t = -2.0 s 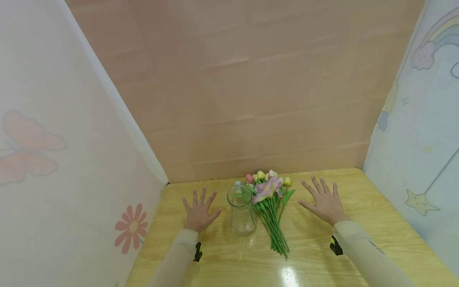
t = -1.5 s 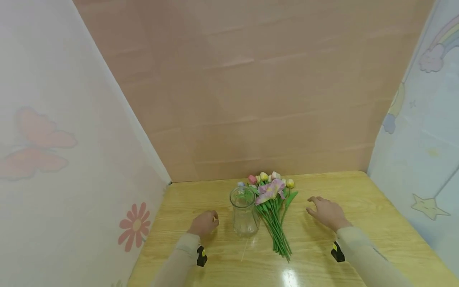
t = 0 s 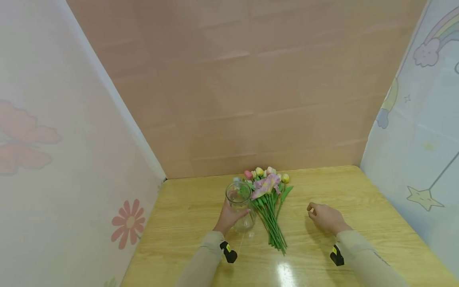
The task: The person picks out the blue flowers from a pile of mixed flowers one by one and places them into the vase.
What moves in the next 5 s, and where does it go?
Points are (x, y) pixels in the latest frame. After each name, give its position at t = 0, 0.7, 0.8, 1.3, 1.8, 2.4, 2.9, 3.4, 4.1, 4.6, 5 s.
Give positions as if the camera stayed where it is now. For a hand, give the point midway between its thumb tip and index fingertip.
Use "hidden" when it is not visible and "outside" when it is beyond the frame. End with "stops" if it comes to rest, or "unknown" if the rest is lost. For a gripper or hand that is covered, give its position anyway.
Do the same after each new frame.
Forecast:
lilac lily with thin stem: (274, 205) (274, 205) (274, 205) (273, 206) (276, 199) (307, 181) (323, 194) (323, 202) stops
bright pink tulip: (248, 175) (248, 175) (248, 175) (248, 175) (248, 175) (248, 175) (248, 175) (248, 175) (248, 175) (266, 203) (270, 198)
right hand: (314, 216) (294, 221) (287, 225) (280, 222) (283, 210) (314, 189) (331, 199) (333, 211) (281, 218) (280, 219) (279, 205)

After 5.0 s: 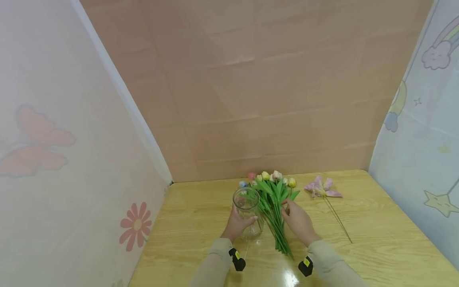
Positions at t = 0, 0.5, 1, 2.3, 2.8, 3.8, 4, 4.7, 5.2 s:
bright pink tulip: (277, 203) (307, 176) (338, 199) (341, 209) stops
pale pink tulip: (276, 174) (276, 174) (276, 174) (276, 174) (282, 207) (340, 176) (353, 189) (352, 211) (352, 212)
right hand: (286, 209) (320, 193) (347, 209) (285, 220) (288, 219) (348, 185) (359, 196) (356, 216) (300, 203)

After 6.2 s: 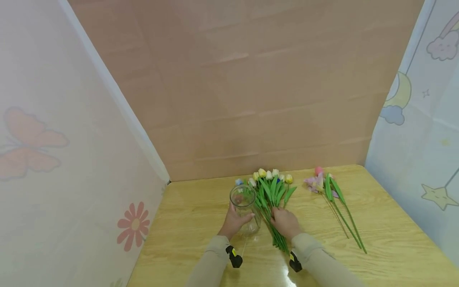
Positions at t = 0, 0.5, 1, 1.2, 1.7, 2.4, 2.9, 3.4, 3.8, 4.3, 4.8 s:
white tulip with pink tinge: (271, 207) (270, 204) (285, 184) (307, 178) (343, 198) (347, 206) (352, 211) stops
light blue tulip: (239, 182) (239, 182) (239, 182) (239, 182) (239, 182) (239, 182) (239, 182) (239, 182) (264, 208) (266, 197) (305, 177)
right hand: (276, 222) (272, 208) (291, 187) (313, 182) (347, 198) (352, 214) (301, 203) (270, 219) (270, 215) (272, 199) (321, 191)

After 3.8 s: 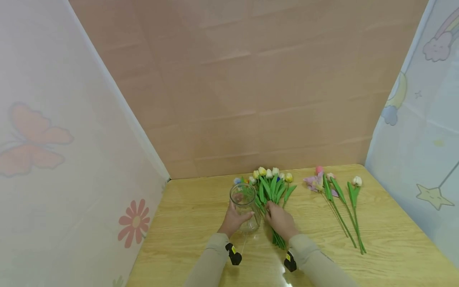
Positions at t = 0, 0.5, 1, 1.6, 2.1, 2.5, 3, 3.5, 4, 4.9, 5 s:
light blue tulip: (265, 206) (267, 196) (307, 176) (345, 203) stops
yellow tulip: (263, 171) (263, 171) (263, 171) (263, 171) (263, 171) (263, 171) (263, 171) (275, 204) (276, 202) (317, 189) (320, 196)
right hand: (270, 214) (273, 198) (322, 190) (355, 209) (358, 217) (310, 204) (280, 216) (280, 216) (279, 208) (319, 193) (322, 198)

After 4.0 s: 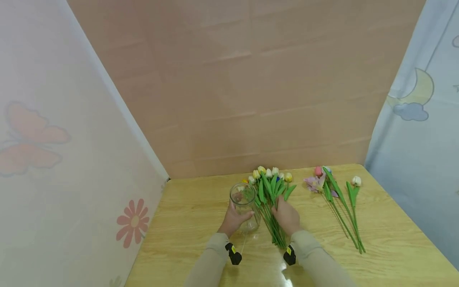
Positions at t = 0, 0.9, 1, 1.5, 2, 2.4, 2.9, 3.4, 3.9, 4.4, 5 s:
yellow tulip: (275, 203) (318, 189) (321, 197) (320, 208) (321, 210) (319, 215) stops
white tulip: (269, 172) (269, 172) (269, 172) (269, 172) (269, 172) (269, 172) (269, 172) (279, 204) (301, 187) (325, 198) (327, 205)
right hand: (279, 208) (319, 193) (322, 198) (324, 210) (326, 214) (302, 207) (281, 222) (285, 213) (306, 193) (328, 200) (332, 211)

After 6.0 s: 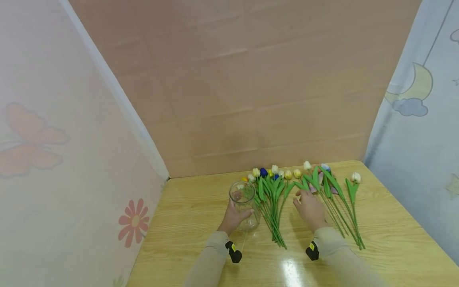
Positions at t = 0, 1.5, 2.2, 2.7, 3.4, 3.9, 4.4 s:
orange-red tulip: (245, 179) (271, 203) (320, 173) (335, 195) (334, 199) stops
pale yellow tulip: (256, 172) (256, 172) (256, 172) (256, 172) (256, 172) (256, 172) (268, 206)
right hand: (300, 200) (276, 208) (327, 183) (338, 202) (341, 209) (292, 207) (273, 225)

